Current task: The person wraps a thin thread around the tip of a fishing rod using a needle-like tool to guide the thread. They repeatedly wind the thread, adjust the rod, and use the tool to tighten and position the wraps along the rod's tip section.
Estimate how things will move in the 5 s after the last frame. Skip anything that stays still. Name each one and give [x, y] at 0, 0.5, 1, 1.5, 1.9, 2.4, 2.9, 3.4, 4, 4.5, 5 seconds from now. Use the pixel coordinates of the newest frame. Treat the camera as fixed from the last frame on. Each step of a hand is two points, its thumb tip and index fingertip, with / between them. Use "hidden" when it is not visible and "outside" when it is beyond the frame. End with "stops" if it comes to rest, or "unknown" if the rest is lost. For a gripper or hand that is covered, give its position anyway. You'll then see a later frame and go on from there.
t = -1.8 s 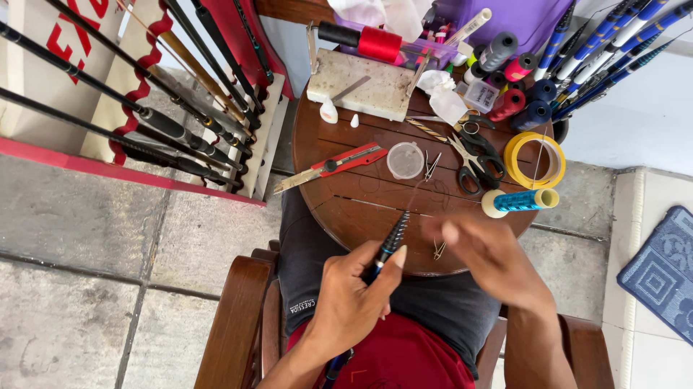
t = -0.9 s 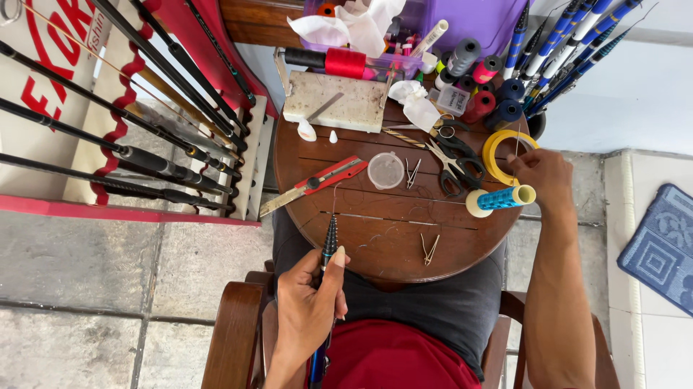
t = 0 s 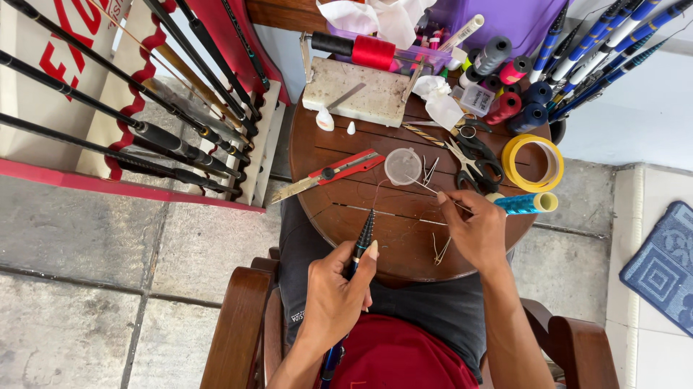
blue telescopic fishing rod: [352, 270] [350, 270] [360, 273] [373, 289] [375, 291] [376, 290] [366, 287] [355, 279] [355, 280] [379, 287] [388, 289]
thin metal needle tool: [440, 194] [434, 194] [432, 195] [453, 286] [451, 289] [450, 290] [467, 242] [442, 189] [441, 191] [469, 210] [493, 308]
left hand: [376, 251]/[373, 274] [375, 251]/[372, 273] [384, 255]/[375, 282] [393, 275]/[390, 278] [393, 277]/[390, 275] [393, 276]/[391, 273] [385, 271]/[377, 282] [375, 261]/[368, 278] [378, 262]/[370, 283] [397, 287]/[406, 284] [410, 291]/[410, 280]
right hand: [443, 196]/[443, 197] [434, 194]/[435, 195] [434, 195]/[436, 195] [465, 292]/[476, 279] [459, 297]/[475, 281] [458, 298]/[472, 281] [480, 252]/[485, 244] [438, 190]/[438, 192] [434, 189]/[435, 191] [475, 221]/[478, 216] [508, 312]/[520, 305]

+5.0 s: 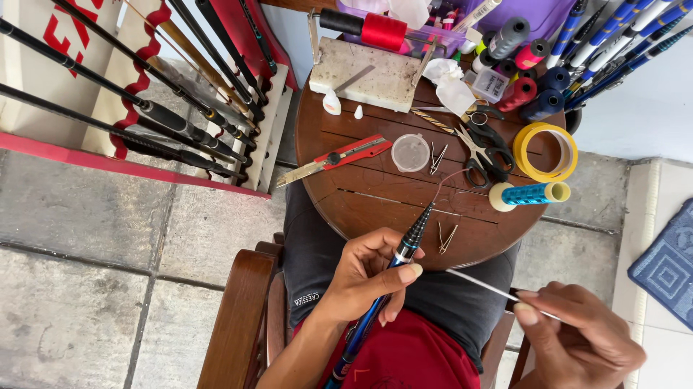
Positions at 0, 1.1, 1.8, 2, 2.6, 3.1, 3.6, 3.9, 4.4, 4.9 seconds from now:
blue telescopic fishing rod: [393, 270] [417, 269] [431, 275] [433, 276] [436, 270] [421, 264] [423, 264] [423, 263] [420, 262] [416, 258]
thin metal needle tool: [500, 293] [503, 282] [488, 266] [479, 258] [483, 257] [517, 276] [512, 273] [511, 272] [562, 276] [581, 153]
left hand: [416, 273]/[416, 262] [447, 269]/[426, 266] [464, 271]/[443, 268] [466, 272]/[444, 270] [468, 266]/[445, 265] [453, 262]/[437, 257] [452, 263]/[437, 258] [451, 263]/[435, 258] [446, 261]/[440, 253] [436, 257]/[440, 244]
right hand: [516, 297]/[529, 290] [504, 294]/[521, 286] [500, 282]/[490, 273] [491, 275]/[484, 264] [490, 276]/[481, 259] [520, 286]/[530, 278] [514, 285]/[524, 274] [513, 284]/[524, 274] [565, 284]/[570, 285] [573, 157]/[577, 163]

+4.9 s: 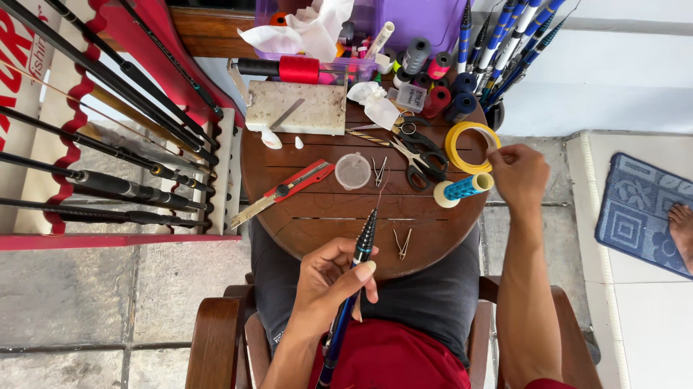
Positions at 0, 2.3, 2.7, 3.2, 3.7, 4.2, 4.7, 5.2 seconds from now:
blue telescopic fishing rod: [355, 272] [350, 263] [358, 267] [359, 272] [368, 280] stops
thin metal needle tool: [491, 146] [464, 146] stops
metal spring clip: [402, 243] [402, 243] [399, 241] [426, 294] [424, 266] [417, 271] stops
left hand: [372, 267]/[376, 254] [376, 263]/[385, 253] [387, 265]/[385, 267] [387, 271]/[391, 278] [397, 288]/[396, 289] [395, 293]/[394, 290] [399, 295]/[392, 293] [398, 297]/[393, 297]
right hand: [491, 149]/[496, 153] [452, 361]/[450, 369] [397, 251]/[406, 243] [427, 297]/[429, 303] [433, 292]/[459, 269] [421, 295]/[450, 274] [424, 295]/[452, 274] [428, 294]/[451, 277]

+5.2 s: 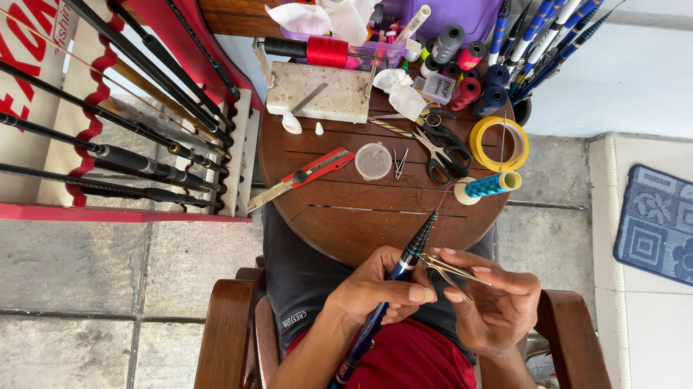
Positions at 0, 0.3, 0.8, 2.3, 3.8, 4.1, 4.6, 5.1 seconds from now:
blue telescopic fishing rod: [396, 277] [397, 277] [397, 278] [391, 275] [373, 262] [385, 266] [400, 278] [402, 286]
metal spring clip: [449, 271] [450, 272] [450, 272] [429, 230] stops
short piece of blue thread: hidden hidden [430, 275] hidden [422, 270] [428, 253] [428, 267] [427, 272]
left hand: [426, 295]/[420, 294] [426, 296]/[420, 296] [427, 297]/[420, 295] [431, 280]/[432, 281] [408, 263]/[405, 250] [400, 250]/[402, 258] [422, 278]/[414, 255] [429, 287]/[421, 262]
right hand: [456, 294]/[483, 279] [456, 292]/[483, 279] [457, 292]/[486, 277] [435, 270]/[423, 255] [436, 275]/[434, 274] [455, 269]/[454, 266] [449, 281]/[449, 279] [437, 275]/[441, 264]

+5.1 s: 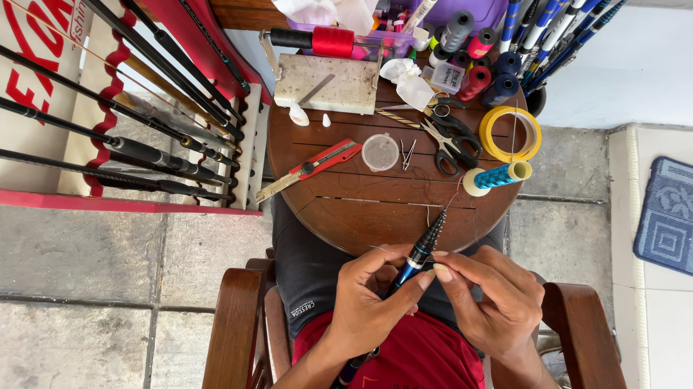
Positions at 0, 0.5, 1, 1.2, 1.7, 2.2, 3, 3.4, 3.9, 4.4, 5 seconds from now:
blue telescopic fishing rod: [404, 277] [406, 275] [404, 273] [400, 271] [404, 270] [409, 271] [412, 260] [409, 260] [406, 269] [405, 271] [377, 238]
short piece of blue thread: [429, 263] [433, 267] [453, 246] [452, 252] [455, 251] [460, 258] [434, 247] [433, 250] [431, 268] hidden hidden
left hand: [430, 278]/[424, 253] [434, 276]/[424, 255] [425, 272]/[422, 255] [412, 261]/[428, 258] [415, 257]/[426, 273] [415, 257]/[432, 268] [428, 259]/[396, 228] [427, 261]/[417, 231] [415, 264]/[424, 242] [413, 255]/[425, 261] [398, 235]/[385, 248]
right hand: [439, 266]/[442, 255] [446, 269]/[451, 256] [480, 262]/[478, 259] [478, 269]/[477, 264] [483, 268]/[482, 262] [492, 270]/[491, 264] [442, 253]/[445, 251] [442, 255]/[443, 249] [455, 288]/[482, 221] [454, 278]/[451, 237] [517, 248]/[509, 226]

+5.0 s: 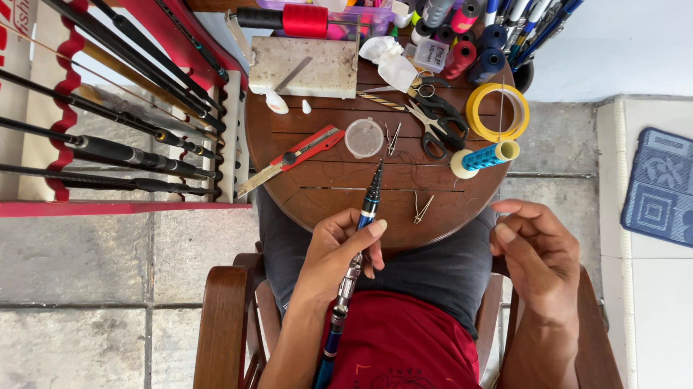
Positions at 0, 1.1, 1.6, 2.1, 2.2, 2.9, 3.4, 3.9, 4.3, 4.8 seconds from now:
blue telescopic fishing rod: [362, 229] [407, 251] [376, 242] [327, 237] [327, 237] [330, 231] [371, 250] [374, 251] [374, 252] [380, 254]
short piece of blue thread: hidden hidden [420, 236] [377, 247] [382, 242] [393, 241] [401, 241] [393, 236] [393, 235] [408, 247]
left hand: [384, 225]/[371, 239] [442, 266]/[434, 267] [409, 251]/[403, 256] [354, 237]/[358, 232] [353, 233]/[360, 220] [360, 225]/[364, 216] [392, 245]/[385, 244] [388, 249]/[375, 226] [389, 249]/[372, 223] [391, 254]/[393, 228]
right hand: [506, 232]/[497, 209] [518, 218]/[514, 203] [531, 203]/[534, 177] [395, 247]/[395, 247] [404, 238]/[403, 239] [418, 250]/[418, 254] [412, 247]/[417, 244] [400, 242]/[404, 239] [396, 241]/[400, 238] [420, 262]/[439, 209]

